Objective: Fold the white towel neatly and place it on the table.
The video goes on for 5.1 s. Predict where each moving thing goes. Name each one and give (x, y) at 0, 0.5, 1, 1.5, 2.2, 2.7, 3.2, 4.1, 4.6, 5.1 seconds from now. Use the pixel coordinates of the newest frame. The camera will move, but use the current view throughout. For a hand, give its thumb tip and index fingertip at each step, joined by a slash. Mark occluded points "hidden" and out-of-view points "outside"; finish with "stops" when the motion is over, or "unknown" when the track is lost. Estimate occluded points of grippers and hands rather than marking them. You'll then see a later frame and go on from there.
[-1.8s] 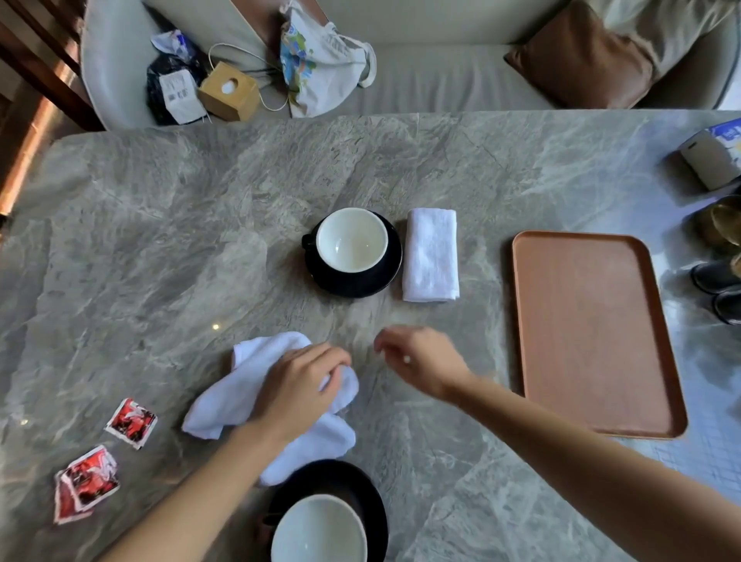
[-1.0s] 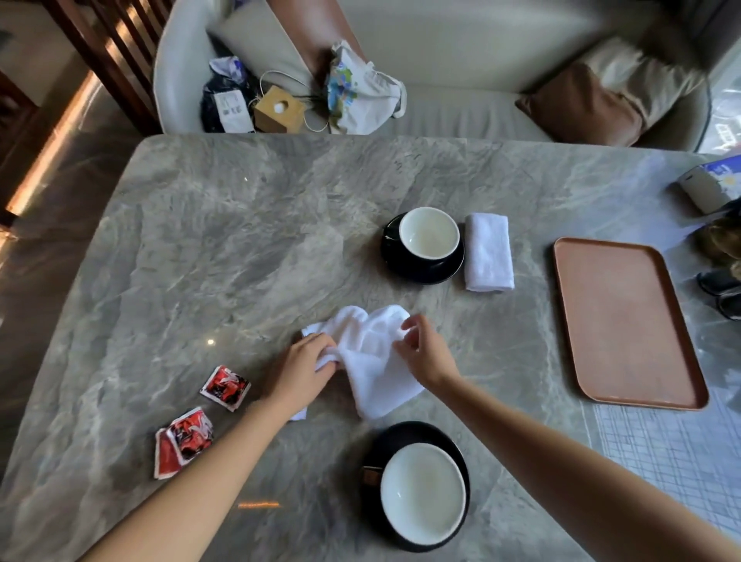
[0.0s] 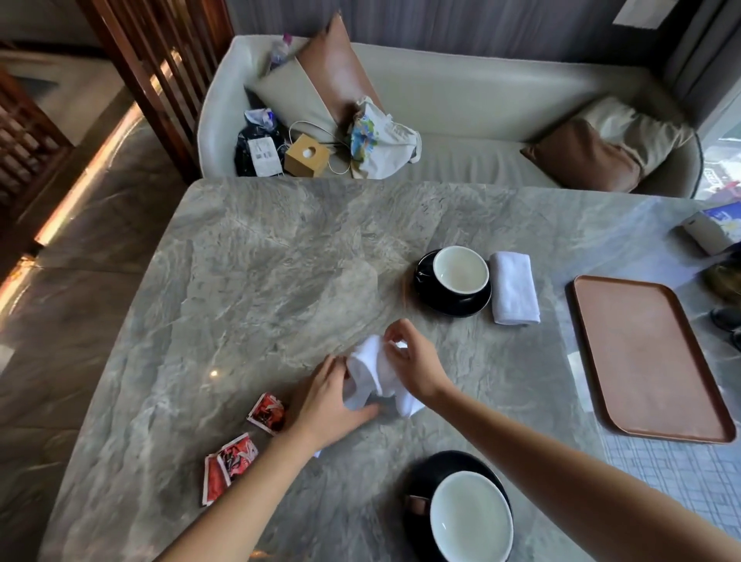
white towel: (373, 373) (347, 393) (328, 370) (289, 300) (312, 347) (328, 368) (330, 373) (326, 373) (328, 372) (323, 375)
left hand: (382, 406)/(358, 377) (351, 355)/(347, 347) (275, 324)/(267, 334) (187, 235)/(188, 249) (210, 350)/(220, 353) (242, 332)/(246, 338) (251, 341)/(245, 350) (247, 335)/(245, 347) (252, 349)/(237, 343) (312, 374)/(286, 339)
right hand: (390, 346)/(384, 343) (361, 383)/(355, 339) (402, 352)/(406, 348) (383, 221)/(379, 221) (388, 326)/(390, 334) (398, 320)/(395, 327) (400, 329)/(393, 334) (399, 328)/(395, 333) (392, 326)/(396, 313) (341, 386)/(346, 345)

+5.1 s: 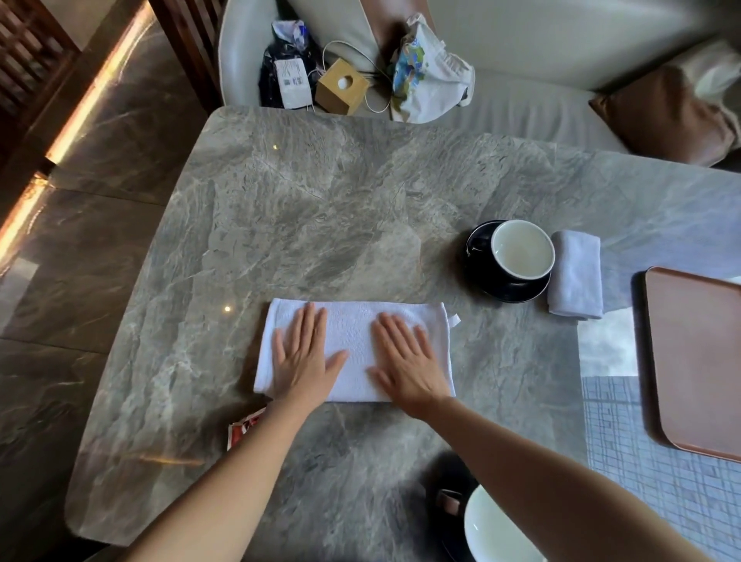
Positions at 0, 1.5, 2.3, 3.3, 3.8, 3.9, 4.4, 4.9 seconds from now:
white towel: (354, 351) (364, 320) (370, 320) (378, 321) (381, 331) (381, 331) (378, 326) (377, 324)
left hand: (342, 348)/(316, 307) (327, 326)/(308, 289) (389, 422)/(380, 391) (351, 437)/(368, 402) (348, 448)/(352, 437) (356, 430)/(358, 427) (342, 392)/(337, 392) (345, 382)/(333, 374)
right hand: (373, 365)/(382, 321) (400, 353)/(406, 309) (425, 394)/(422, 387) (444, 383)/(427, 374) (456, 405)/(438, 397) (447, 399)/(435, 394) (428, 380)/(425, 373) (429, 372)/(432, 370)

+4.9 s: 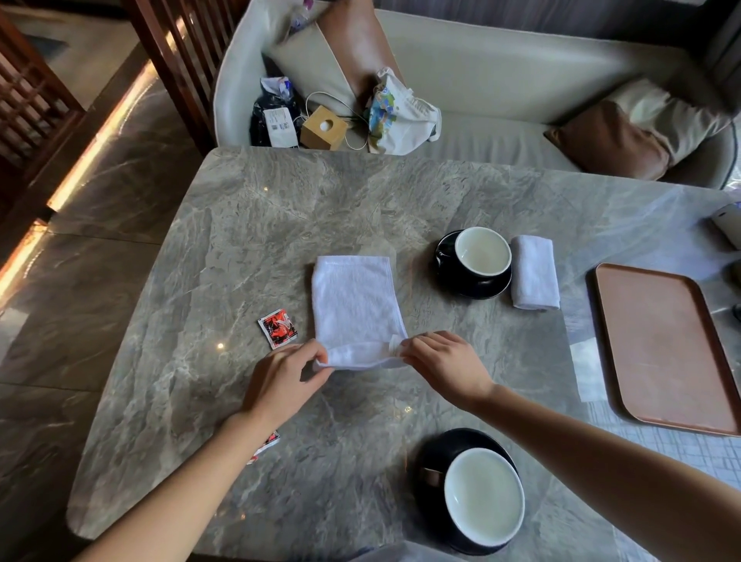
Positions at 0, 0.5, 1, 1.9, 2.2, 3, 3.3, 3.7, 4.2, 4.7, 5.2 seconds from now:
white towel: (357, 315) (356, 351) (360, 380) (362, 371) (361, 371) (357, 370) (355, 370) (358, 373) (358, 369) (360, 363) (356, 362)
left hand: (330, 369)/(318, 359) (329, 373)/(318, 377) (316, 355)/(312, 354) (320, 337)/(313, 332) (312, 345)/(301, 332) (357, 379)/(344, 342) (358, 379)/(344, 341) (343, 401)/(327, 359) (349, 442)/(347, 408) (327, 418)/(338, 394) (322, 390)/(319, 378)
right hand: (405, 356)/(407, 354) (409, 363)/(400, 358) (389, 347)/(388, 340) (392, 325)/(400, 316) (389, 329)/(402, 316) (360, 371)/(362, 332) (361, 371)/(362, 332) (380, 384)/(373, 341) (399, 415)/(389, 399) (410, 393)/(395, 381) (403, 370)/(392, 359)

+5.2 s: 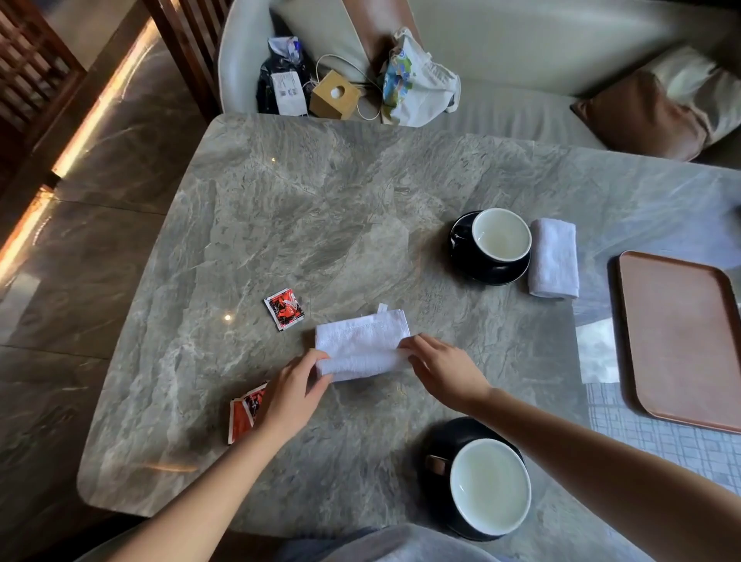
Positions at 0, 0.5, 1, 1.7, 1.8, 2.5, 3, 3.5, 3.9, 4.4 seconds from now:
left hand: (328, 374)/(325, 362) (329, 355)/(321, 362) (330, 349)/(324, 347) (325, 348)/(321, 333) (333, 348)/(334, 328) (367, 370)/(356, 335) (369, 367)/(358, 329) (319, 355)/(310, 354) (331, 355)/(327, 356) (332, 353)/(333, 353)
right hand: (412, 357)/(401, 346) (410, 344)/(397, 337) (411, 336)/(402, 326) (409, 334)/(401, 328) (409, 334)/(401, 329) (373, 363)/(376, 324) (371, 361)/(375, 319) (411, 344)/(411, 328) stops

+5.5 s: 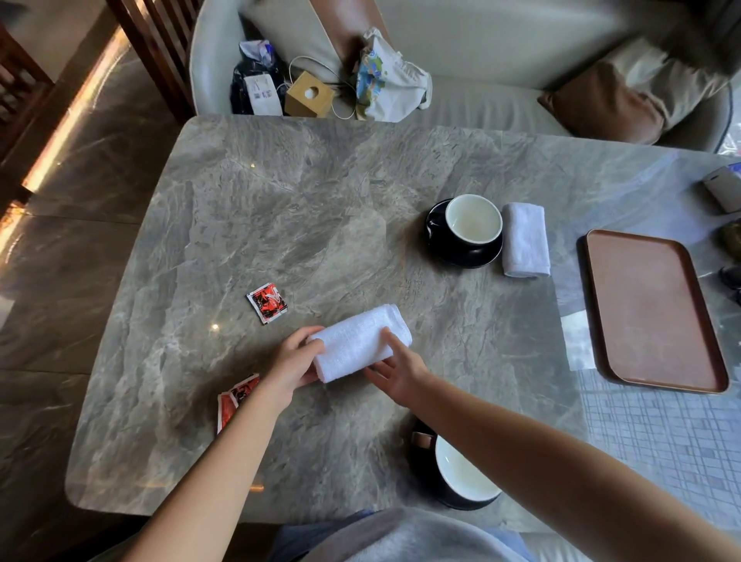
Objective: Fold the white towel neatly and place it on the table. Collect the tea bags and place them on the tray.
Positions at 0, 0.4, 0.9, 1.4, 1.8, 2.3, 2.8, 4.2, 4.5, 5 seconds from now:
white towel: (360, 343) (386, 339) (499, 371) (560, 444) (545, 454) (546, 454) (546, 454) (554, 459) stops
left hand: (322, 348)/(330, 330) (367, 363)/(373, 356) (489, 401)/(483, 390) (568, 486)/(549, 470) (549, 498)/(533, 493) (541, 484)/(531, 510) (540, 487)/(534, 520) (583, 524)/(562, 521) (502, 424)/(465, 354) (305, 405)/(242, 373)
right hand: (377, 330)/(372, 340) (396, 315)/(398, 310) (512, 318)/(495, 324) (546, 387)/(544, 381) (543, 402)/(532, 394) (535, 402)/(533, 390) (535, 401)/(533, 390) (527, 392)/(521, 358) (489, 382)/(485, 335) (346, 378)/(329, 331)

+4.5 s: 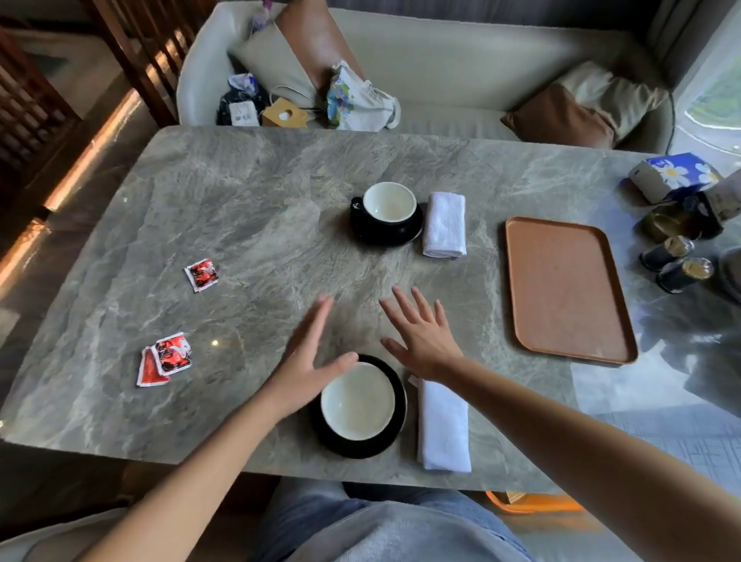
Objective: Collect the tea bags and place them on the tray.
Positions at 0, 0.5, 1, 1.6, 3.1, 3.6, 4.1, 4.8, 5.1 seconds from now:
red tea bag: (201, 275) (201, 275) (201, 275) (189, 296) hidden hidden hidden hidden hidden
small stack of red tea bags: (166, 358) (166, 358) (175, 354) (149, 357) (112, 374) (123, 372) (178, 332) (462, 316) (548, 290)
left hand: (359, 353)/(335, 295) (209, 351)/(155, 320) (178, 353)/(156, 355) (136, 348)/(125, 340) (95, 348)/(130, 341) (115, 365)/(134, 352) (167, 319)/(184, 316) (461, 315)/(464, 311) (541, 288)/(549, 292)
right hand: (380, 336)/(381, 296) (247, 329)/(237, 287) (197, 286)/(214, 262) (192, 283)/(189, 281) (90, 360)/(86, 352) (171, 352)/(167, 333) (169, 330)/(174, 316) (460, 326)/(460, 313) (550, 296)/(539, 285)

